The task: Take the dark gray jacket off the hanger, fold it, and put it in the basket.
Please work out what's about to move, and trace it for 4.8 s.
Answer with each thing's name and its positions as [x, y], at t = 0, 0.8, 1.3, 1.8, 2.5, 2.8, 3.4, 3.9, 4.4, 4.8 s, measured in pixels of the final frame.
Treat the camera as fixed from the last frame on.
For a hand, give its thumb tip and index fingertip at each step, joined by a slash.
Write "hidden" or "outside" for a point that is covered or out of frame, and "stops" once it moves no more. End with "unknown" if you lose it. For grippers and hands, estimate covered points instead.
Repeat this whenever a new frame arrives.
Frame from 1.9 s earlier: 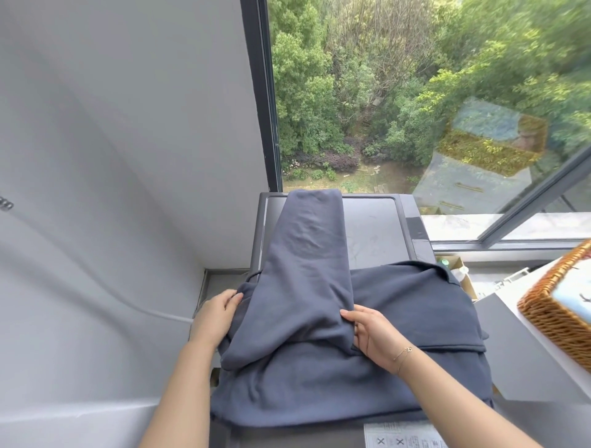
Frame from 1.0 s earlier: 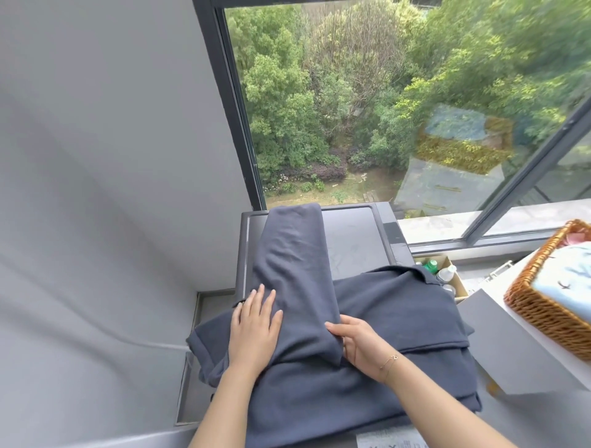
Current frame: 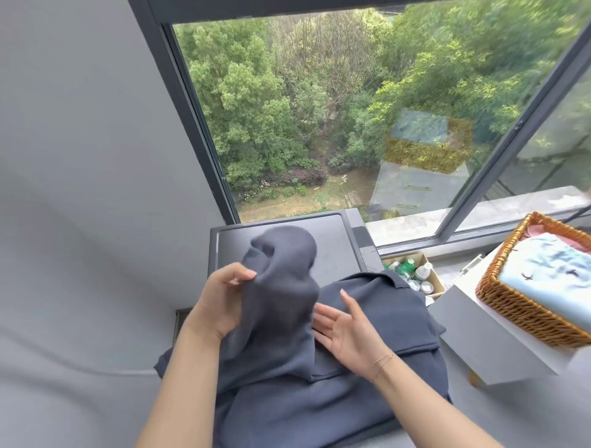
dark gray zip jacket: [305, 346] [324, 396] [347, 373] [335, 366] [325, 364] [316, 365] [317, 369] [336, 365] [355, 361] [348, 368]
left hand: [262, 285]/[276, 277] outside/[297, 400] [313, 372]/[289, 365] [282, 338]/[272, 345] [317, 347]/[306, 325] [285, 354]/[275, 336] [301, 316]/[299, 299] [334, 305]/[321, 295] [317, 290]/[307, 299] [343, 303]/[325, 289]
right hand: [337, 295]/[308, 308] [373, 274]/[350, 268] [449, 280]/[451, 267] [440, 288]/[440, 281] [356, 321]/[350, 293] [373, 318]/[377, 293] [400, 323]/[389, 310] [386, 292]/[391, 280] [395, 279]/[411, 287] [432, 290]/[442, 297]

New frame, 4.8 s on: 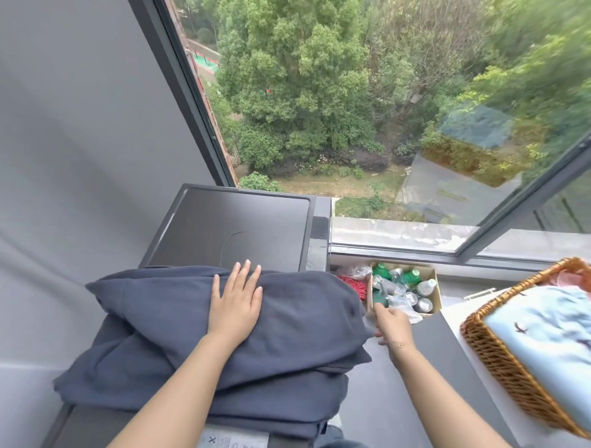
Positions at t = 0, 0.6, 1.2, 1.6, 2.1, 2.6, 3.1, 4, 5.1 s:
dark gray zip jacket: [240, 351] [231, 345] [233, 350] [223, 348] [218, 344] [212, 341] [216, 346] [231, 339] [202, 338]
left hand: [258, 288]/[256, 270] [191, 337]/[162, 349] [173, 323]/[163, 321] [170, 317]/[170, 322] [138, 301]/[143, 303] [130, 300]/[82, 293] [251, 330]/[249, 305] [300, 337]/[305, 303] unknown
right hand: [370, 306]/[376, 317] [341, 335]/[331, 342] [343, 376]/[342, 366] [356, 378]/[361, 375] [344, 340]/[342, 353] [362, 359]/[357, 365] [360, 363]/[337, 365] [367, 342]/[376, 365] [144, 339]/[153, 309]

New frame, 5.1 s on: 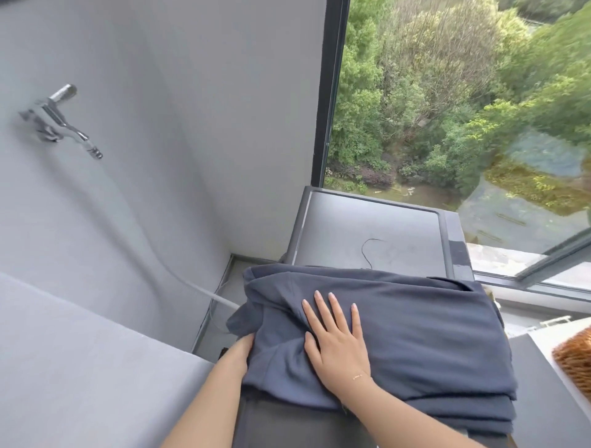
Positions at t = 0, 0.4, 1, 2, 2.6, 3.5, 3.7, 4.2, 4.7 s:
dark gray zip jacket: [374, 342] [375, 340] [349, 338] [383, 343] [382, 352] [384, 351] [383, 349] [376, 343] [375, 345]
right hand: [311, 339]/[309, 309] [310, 337]/[307, 306] [327, 315]/[315, 308] [431, 288]/[427, 294] [440, 332]/[436, 336] [450, 331]/[452, 352] [445, 333]/[448, 345] [521, 372]/[510, 353] [496, 396]/[470, 407]

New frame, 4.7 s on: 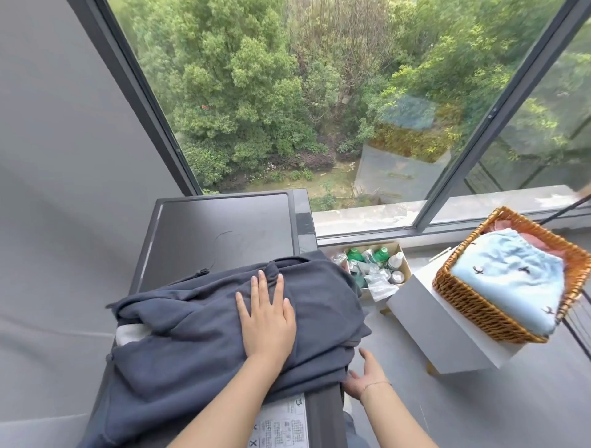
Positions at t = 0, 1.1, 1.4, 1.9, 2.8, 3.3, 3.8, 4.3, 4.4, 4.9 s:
dark gray zip jacket: [235, 337] [269, 323] [220, 350] [215, 352] [191, 313] [229, 337] [243, 343] [239, 348] [239, 347] [241, 343]
left hand: [284, 305]/[278, 288] [203, 287]/[222, 276] [130, 310]/[184, 321] [149, 325]/[151, 320] [143, 287]/[157, 281] [164, 223]/[165, 203] [176, 291]/[198, 299] [198, 280]/[203, 281] [187, 281]/[188, 279] [195, 252]/[200, 270]
right hand: [354, 344]/[342, 361] [312, 268]/[305, 256] [206, 368]/[200, 383] [222, 429]/[187, 385] [243, 322]/[236, 321] [277, 279]/[279, 289] [282, 285]/[298, 280] [252, 282]/[262, 288] [260, 283]/[268, 290] [282, 271]/[291, 271]

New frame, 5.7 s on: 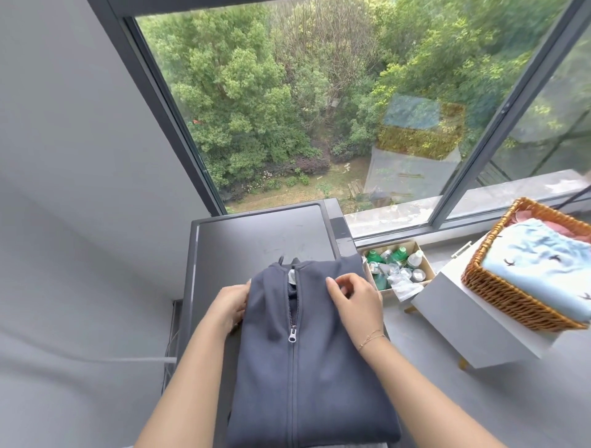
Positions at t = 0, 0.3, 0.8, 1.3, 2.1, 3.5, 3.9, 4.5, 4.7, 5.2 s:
dark gray zip jacket: [310, 356] [310, 356] [311, 356] [310, 352] [307, 351] [309, 351] [296, 290] [289, 352] [287, 339] [285, 326]
left hand: [252, 278]/[255, 292] [258, 271]/[256, 287] [259, 277]/[272, 283] [258, 268]/[267, 275] [251, 270]/[256, 273] [271, 291]/[257, 306] [266, 290]/[267, 271] [267, 391]/[254, 356] [250, 339]/[252, 339] [268, 307]/[270, 280]
right hand: [329, 279]/[335, 287] [304, 274]/[322, 280] [336, 277]/[344, 289] [279, 261]/[290, 270] [273, 268]/[280, 268] [339, 309]/[361, 306] [328, 266]/[329, 256] [334, 353]/[338, 345] [318, 303]/[325, 319] [314, 286]/[335, 305]

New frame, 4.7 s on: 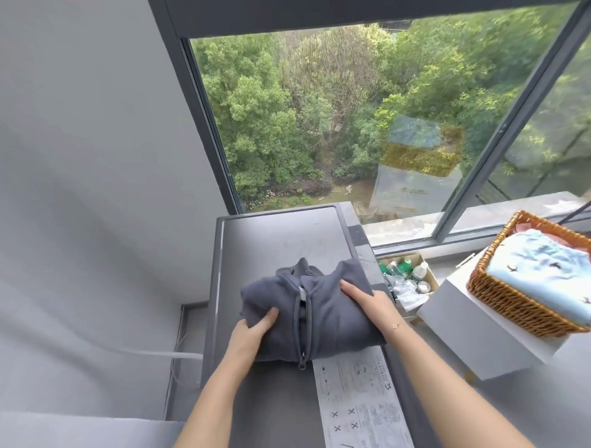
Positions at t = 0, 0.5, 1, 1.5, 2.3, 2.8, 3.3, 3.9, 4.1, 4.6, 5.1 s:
dark gray zip jacket: [312, 314] [311, 302] [309, 308] [305, 310] [405, 292] outside outside [578, 230] [567, 239] [586, 231] [568, 245]
left hand: [282, 308]/[280, 315] [302, 277]/[304, 254] [310, 280]/[313, 264] [264, 274]/[234, 293] [376, 249]/[374, 266] [575, 228]/[558, 245] outside [563, 206]/[553, 214] [548, 214]/[540, 219] [590, 218]/[581, 213] [566, 234]/[556, 234]
right hand: [340, 283]/[345, 300] [335, 271]/[352, 292] [333, 275]/[360, 284] [329, 280]/[352, 297] [444, 279]/[436, 294] outside outside outside outside outside [590, 246]/[585, 252]

